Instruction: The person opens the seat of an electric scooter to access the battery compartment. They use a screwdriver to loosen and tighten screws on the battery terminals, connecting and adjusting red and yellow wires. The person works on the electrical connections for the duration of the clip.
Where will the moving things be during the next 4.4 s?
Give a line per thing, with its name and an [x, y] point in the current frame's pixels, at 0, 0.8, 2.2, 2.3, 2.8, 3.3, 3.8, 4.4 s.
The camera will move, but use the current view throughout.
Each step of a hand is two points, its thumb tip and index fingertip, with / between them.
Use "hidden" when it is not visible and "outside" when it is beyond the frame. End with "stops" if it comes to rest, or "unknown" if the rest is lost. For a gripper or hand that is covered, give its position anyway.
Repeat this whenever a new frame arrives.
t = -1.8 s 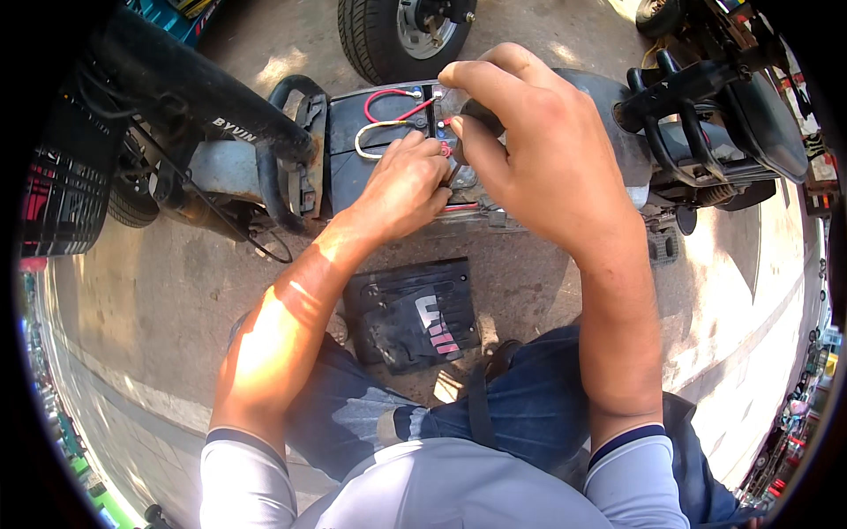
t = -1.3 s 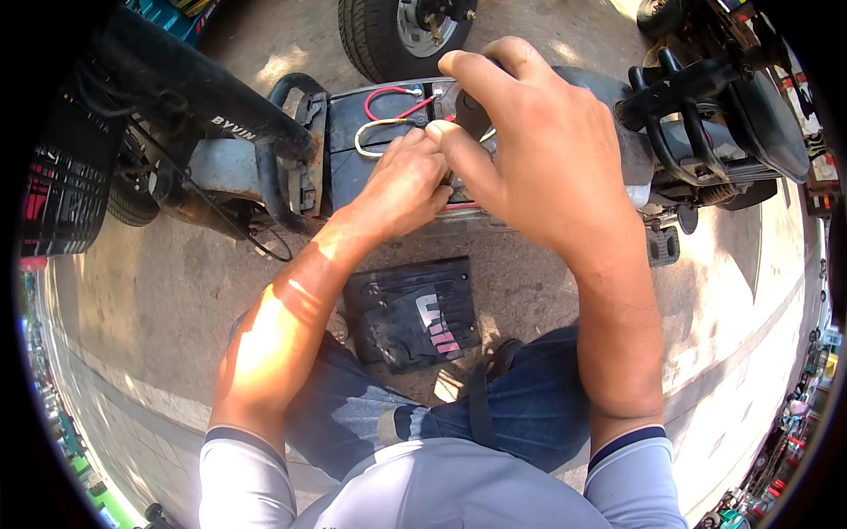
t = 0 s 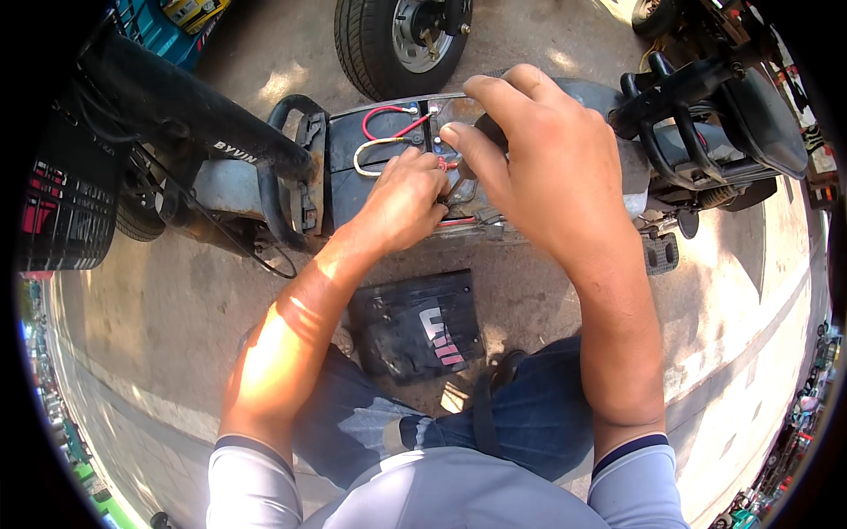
black-handled screwdriver: [490, 131] [561, 109] [485, 152] [482, 156] [494, 170] [514, 165] [510, 164] [516, 151]
black wire with ring terminal: [463, 186] [488, 166] [464, 146] [463, 146] [462, 159] [461, 158] [461, 155] [467, 145]
left hand: [437, 208]/[440, 198] [453, 176]/[444, 167] [447, 134]/[455, 140] [445, 137]/[455, 136] [450, 157]/[454, 137] [451, 161]/[453, 144] [459, 162]/[454, 135] [456, 156]/[450, 117]
right hand: [500, 140]/[471, 92] [596, 66]/[600, 62] [464, 155]/[477, 143] [462, 154]/[479, 146] [469, 171]/[477, 154] [476, 155]/[481, 150] [476, 154]/[477, 152] [477, 149]/[487, 156]

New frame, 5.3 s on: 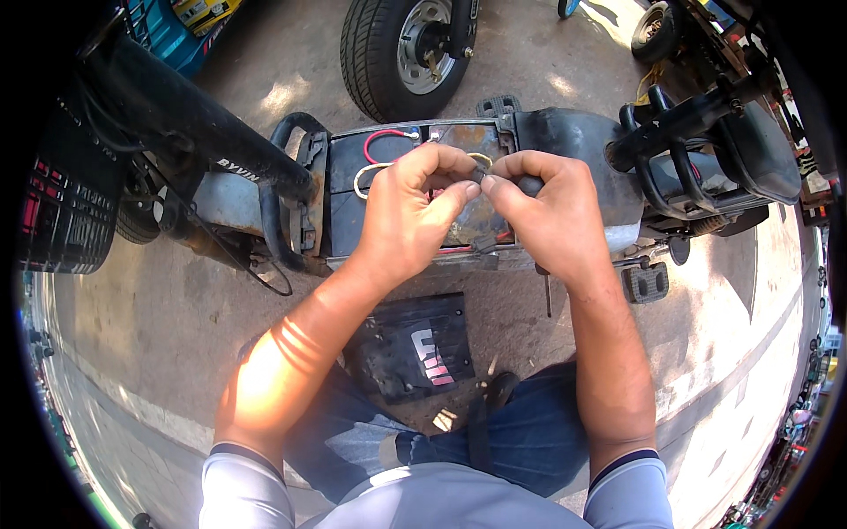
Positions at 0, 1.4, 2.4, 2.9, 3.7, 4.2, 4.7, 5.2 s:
black-handled screwdriver: [531, 189] [514, 175] [547, 248] [551, 249] [534, 250] [530, 251] [533, 250] [516, 206]
black wire with ring terminal: [479, 175] [487, 171] [492, 193] [482, 185] [486, 199] [481, 204] [476, 195] [463, 196]
small silver terminal screw: hidden hidden [501, 180] [543, 174] [517, 175] [505, 179] [499, 186] hidden
left hand: [470, 188]/[468, 170] [471, 184]/[479, 165] [481, 196]/[478, 176] [476, 184]/[473, 155] [440, 162]/[442, 162] [436, 161]/[450, 165] [447, 175]/[450, 172] [456, 202]/[449, 179]
right hand: [493, 187]/[495, 184] [491, 180]/[501, 175] [510, 184]/[506, 186] [556, 172]/[536, 180] [531, 172]/[525, 174] [517, 177]/[514, 171] [507, 190]/[489, 174] [482, 213]/[479, 198]

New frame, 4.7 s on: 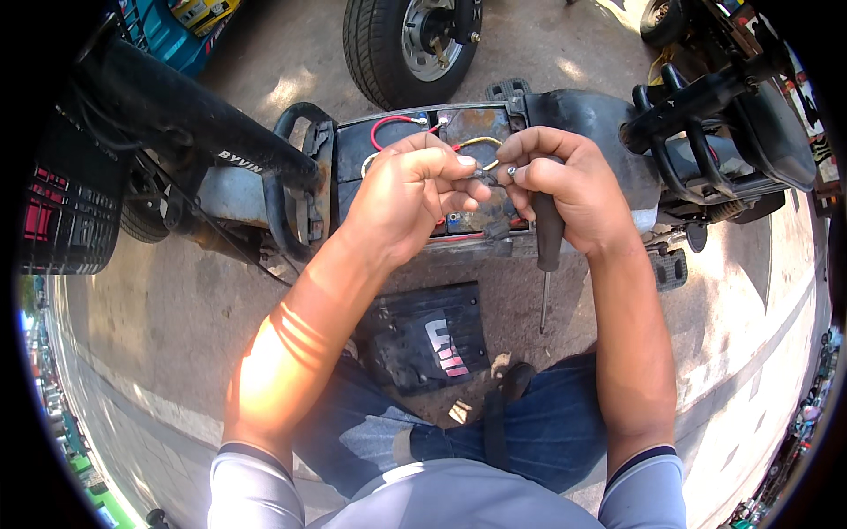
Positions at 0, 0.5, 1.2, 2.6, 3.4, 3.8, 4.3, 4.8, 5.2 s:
black-handled screwdriver: [548, 235] [529, 189] [500, 203] [537, 193] [539, 260] [521, 192] [536, 252] [539, 234] [511, 255]
black wire with ring terminal: [487, 179] [469, 181] [463, 189] [474, 188] [470, 179] hidden hidden hidden hidden
small silver terminal screw: [511, 169] hidden hidden [503, 189] [483, 182] [481, 176] [486, 168] [483, 183] [480, 194]
left hand: [456, 158]/[459, 156] [465, 186]/[458, 162] [451, 189]/[446, 161] [448, 162]/[437, 147] [414, 148]/[406, 140] [402, 140]/[397, 128] [401, 130]/[394, 121] [470, 168]/[471, 133] [465, 167]/[471, 151]
right hand: [519, 173]/[500, 157] [493, 197]/[490, 183] [479, 201]/[480, 192] [496, 198]/[496, 177] [484, 197]/[478, 179] [476, 187]/[475, 167] [486, 178]/[468, 167] [513, 137]/[486, 141] [481, 155]/[455, 162]

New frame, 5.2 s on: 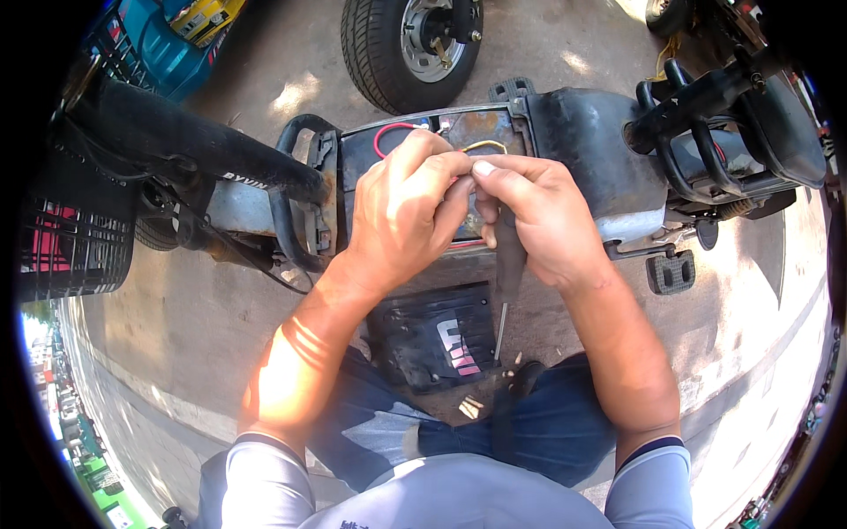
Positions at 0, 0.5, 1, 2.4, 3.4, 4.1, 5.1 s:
black-handled screwdriver: [510, 264] [618, 171] [631, 173] [496, 197] [465, 181] [463, 195] [476, 185]
left hand: [462, 178]/[466, 163] [470, 223]/[461, 210] [468, 225]/[462, 214] [433, 222]/[443, 216] [453, 215]/[453, 153] [465, 212]/[462, 123] [473, 204]/[465, 115]
right hand: [477, 166]/[453, 172] [728, 104]/[697, 67] [734, 112]/[710, 87] [511, 161]/[518, 139] [456, 177]/[423, 130] [456, 183]/[432, 147] [484, 184]/[448, 142]

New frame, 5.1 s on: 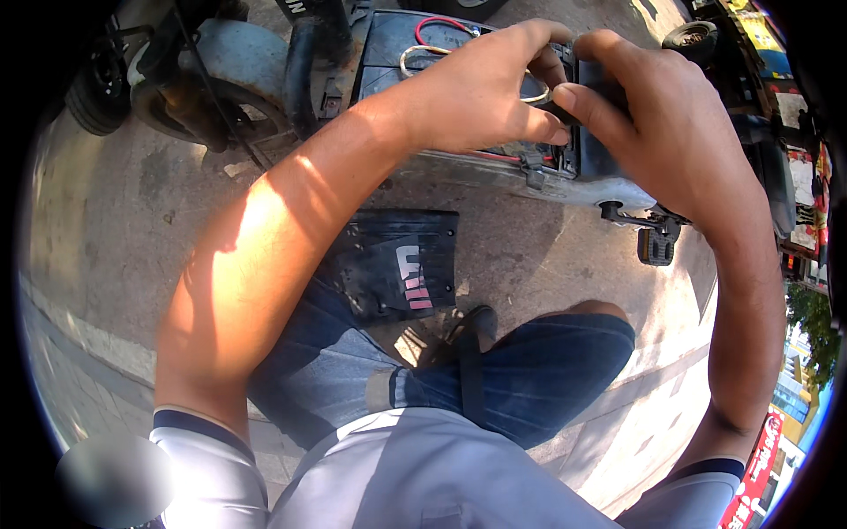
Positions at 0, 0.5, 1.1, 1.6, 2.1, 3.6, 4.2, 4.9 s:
black-handled screwdriver: [576, 99] [571, 109] [566, 113] [577, 105] [587, 100] [576, 125] [593, 125] [579, 160]
black wire with ring terminal: hidden hidden hidden hidden hidden [504, 116] [525, 110] [539, 119]
left hand: [550, 116]/[576, 37] [559, 119]/[592, 37] [554, 123]/[590, 47] [557, 120]/[574, 42] [550, 123]/[580, 43] [489, 113]/[495, 100] [506, 105]/[514, 88] [524, 114]/[539, 99]
right hand: [584, 102]/[566, 50] [597, 92]/[592, 60] [582, 90]/[583, 61] [567, 96]/[562, 46] [592, 109]/[575, 47] [594, 90]/[596, 95] [625, 76]/[601, 68] [538, 142]/[550, 132]

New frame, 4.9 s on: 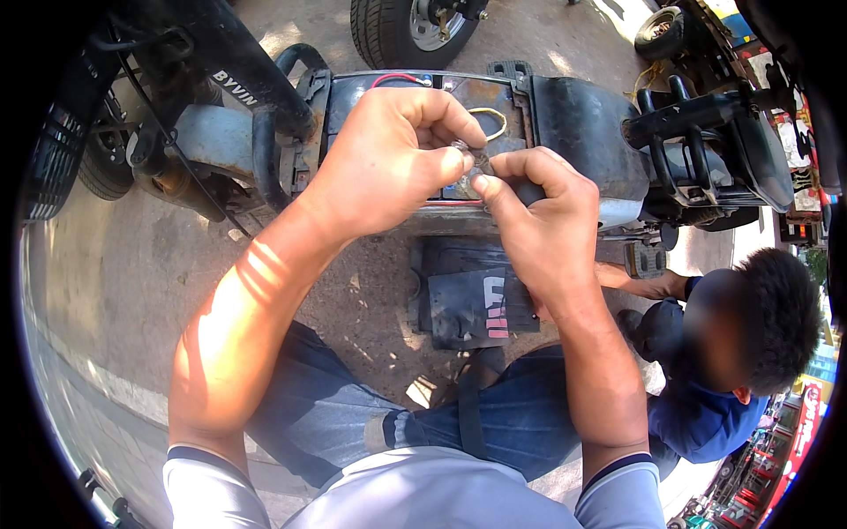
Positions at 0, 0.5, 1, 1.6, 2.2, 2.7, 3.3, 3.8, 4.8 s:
black-handled screwdriver: [528, 193] [547, 197] [567, 202] [549, 183] [514, 167] [496, 175] [564, 222] [481, 202] [588, 193]
black wire with ring terminal: [480, 161] [496, 177] [518, 186] [500, 146] [539, 152] [521, 141] [533, 155] stops
left hand: [460, 162]/[475, 143] [481, 177]/[492, 159] [490, 181]/[505, 165] [473, 162]/[477, 135] [458, 152]/[467, 127] [439, 142]/[436, 123] [410, 126]/[402, 95] [442, 181]/[443, 171] [444, 186]/[444, 180]
right hand: [484, 184]/[494, 172] [498, 194]/[504, 178] [512, 210]/[520, 195] [512, 170]/[513, 159] [496, 161]/[495, 152] [486, 167]/[490, 151] [558, 149]/[553, 136] [463, 196]/[471, 175] [547, 172]/[548, 158]

